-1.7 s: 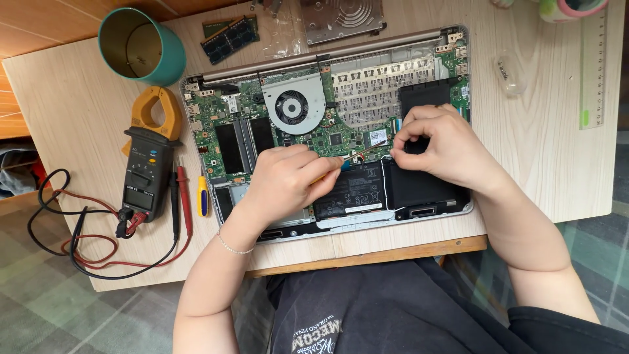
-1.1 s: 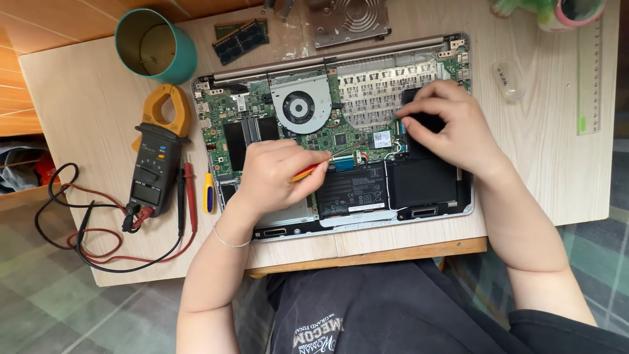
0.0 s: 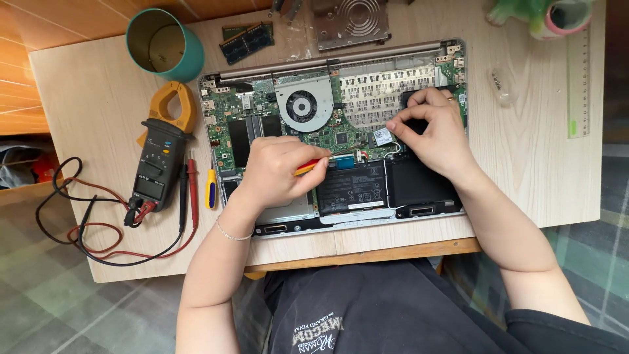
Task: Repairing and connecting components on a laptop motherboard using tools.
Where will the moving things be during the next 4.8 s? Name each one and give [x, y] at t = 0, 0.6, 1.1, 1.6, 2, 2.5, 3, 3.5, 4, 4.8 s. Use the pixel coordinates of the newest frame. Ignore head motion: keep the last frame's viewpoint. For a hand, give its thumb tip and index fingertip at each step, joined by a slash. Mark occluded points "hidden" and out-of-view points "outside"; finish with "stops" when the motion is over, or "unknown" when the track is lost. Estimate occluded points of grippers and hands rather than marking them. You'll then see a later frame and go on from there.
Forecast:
red and yellow screwdriver: [318, 162] [316, 165] [313, 168] [312, 166] [313, 165] [312, 166] [294, 140] [298, 145] [291, 141] [283, 129]
small wireless card with white label: [382, 137] [433, 41] [400, 20] stops
left hand: [326, 160]/[325, 159] [323, 165]/[323, 162] [320, 164]/[320, 162] [320, 163]/[320, 161] [321, 163]/[319, 162] [320, 161]/[319, 160] [288, 139]/[288, 132] [293, 143]/[294, 136] [287, 144]/[286, 136] [273, 130]/[274, 121]
right hand: [389, 129]/[397, 122] [455, 27]/[449, 27] [414, 8]/[415, 1] [414, 23]/[419, 20] [411, 23]/[417, 15] [413, 31]/[413, 25] [396, 144]/[372, 133] [394, 138]/[370, 124] [384, 141]/[368, 128] [365, 150]/[364, 144]

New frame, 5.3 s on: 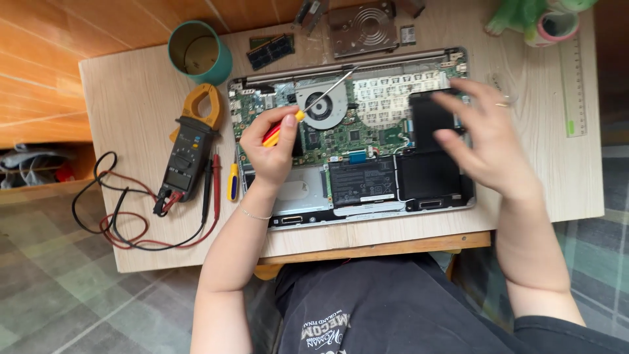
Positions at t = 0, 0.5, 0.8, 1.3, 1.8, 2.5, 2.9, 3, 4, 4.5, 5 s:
red and yellow screwdriver: [300, 115] [368, 156] [371, 173] [375, 160] [446, 59] [485, 43] hidden hidden hidden hidden hidden
left hand: [292, 118]/[295, 109] [357, 166]/[365, 137] [363, 186]/[370, 167] [368, 173]/[373, 153] [442, 69]/[439, 56] [469, 57]/[469, 49] [484, 69]/[477, 58] [485, 68]/[479, 60] [490, 68]/[480, 61] [491, 78]/[487, 70] [506, 82]/[500, 74]
right hand: [430, 141]/[430, 106] [461, 164]/[473, 126] [467, 168]/[482, 123] [485, 82]/[481, 67] [471, 93]/[475, 65] [470, 96]/[475, 80] stops

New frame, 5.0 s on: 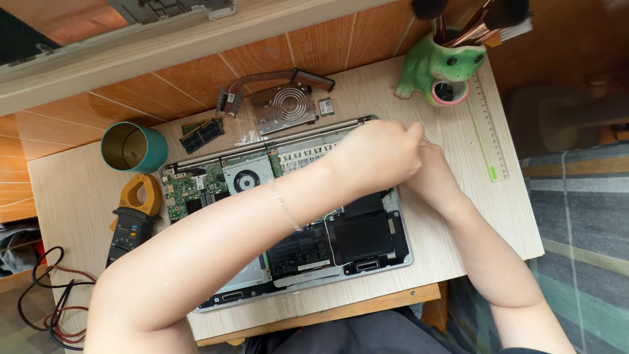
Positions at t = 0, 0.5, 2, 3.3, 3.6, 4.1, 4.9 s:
left hand: [403, 163]/[398, 156] [420, 143]/[409, 135] [402, 144]/[403, 139] [410, 152]/[414, 143] [403, 147]/[407, 135] [395, 151]/[397, 143] [363, 140]/[355, 139]
right hand: [394, 160]/[395, 152] [388, 154]/[397, 132] [391, 159]/[396, 148] [391, 160]/[394, 147] [389, 169]/[395, 152] [389, 168]/[394, 151] [386, 169]/[385, 154]

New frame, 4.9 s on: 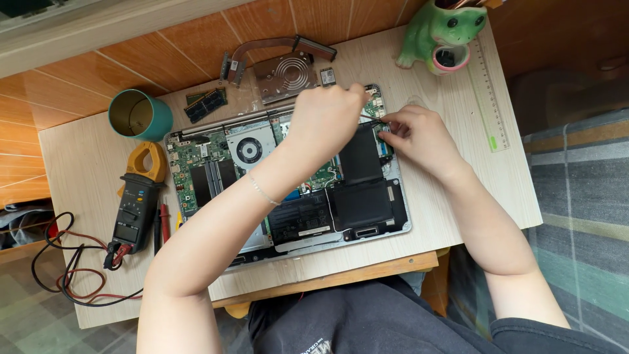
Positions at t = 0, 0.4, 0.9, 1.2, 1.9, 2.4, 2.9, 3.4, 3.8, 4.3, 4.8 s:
red and yellow screwdriver: [360, 115] [320, 133] [261, 181] [263, 190] [263, 194] [273, 178] [292, 162] stops
left hand: [358, 102]/[350, 102] [317, 120]/[310, 122] [256, 185]/[252, 173] [263, 200]/[257, 188] [262, 204]/[259, 189] [269, 187]/[266, 175] [290, 171]/[289, 158] stops
right hand: [383, 136]/[383, 121] [382, 135]/[382, 120] [380, 134]/[379, 119] [378, 129]/[378, 119] [384, 128]/[386, 125] [380, 128]/[389, 128] [385, 124]/[393, 120] [396, 118]/[397, 115] [389, 131]/[390, 126] [430, 107]/[433, 100] [429, 115]/[430, 110]

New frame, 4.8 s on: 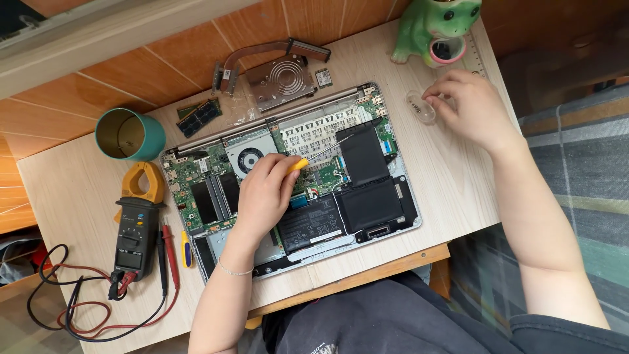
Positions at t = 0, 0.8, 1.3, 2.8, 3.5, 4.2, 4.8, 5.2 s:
red and yellow screwdriver: [301, 164] [363, 163] [327, 217] [301, 252] hidden hidden hidden hidden
left hand: [297, 171]/[297, 158] [359, 174]/[356, 159] [325, 228]/[329, 205] [300, 259]/[295, 242] [330, 249]/[332, 229] [338, 252]/[336, 233] [351, 269]/[344, 249] [382, 280]/[369, 267]
right hand: [429, 102]/[430, 98] [404, 145]/[401, 138] [393, 155]/[392, 148] [369, 217]/[343, 164] [362, 225]/[335, 177] [361, 225]/[334, 183] stops

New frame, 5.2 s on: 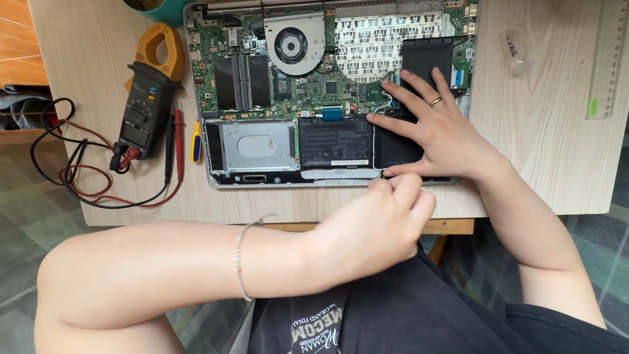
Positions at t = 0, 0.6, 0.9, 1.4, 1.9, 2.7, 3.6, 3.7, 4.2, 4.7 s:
red and yellow screwdriver: hidden hidden hidden hidden hidden [267, 205] [314, 180] [323, 178] [362, 169] hidden
left hand: [399, 239]/[388, 221] [413, 212]/[406, 195] [400, 208]/[398, 209] [404, 216]/[401, 215] [383, 181]/[382, 167] [323, 252]/[314, 232] [304, 177]/[313, 178] [321, 160]/[334, 157] [334, 179]/[367, 157] [359, 207]/[359, 197]
right hand: [386, 174]/[370, 119] [389, 178]/[371, 120] [393, 170]/[370, 121] [393, 171]/[372, 123] [396, 173]/[373, 123] [386, 183]/[372, 127] [393, 201]/[369, 145] [396, 195]/[374, 138] [400, 179]/[386, 129] [394, 183]/[383, 126]

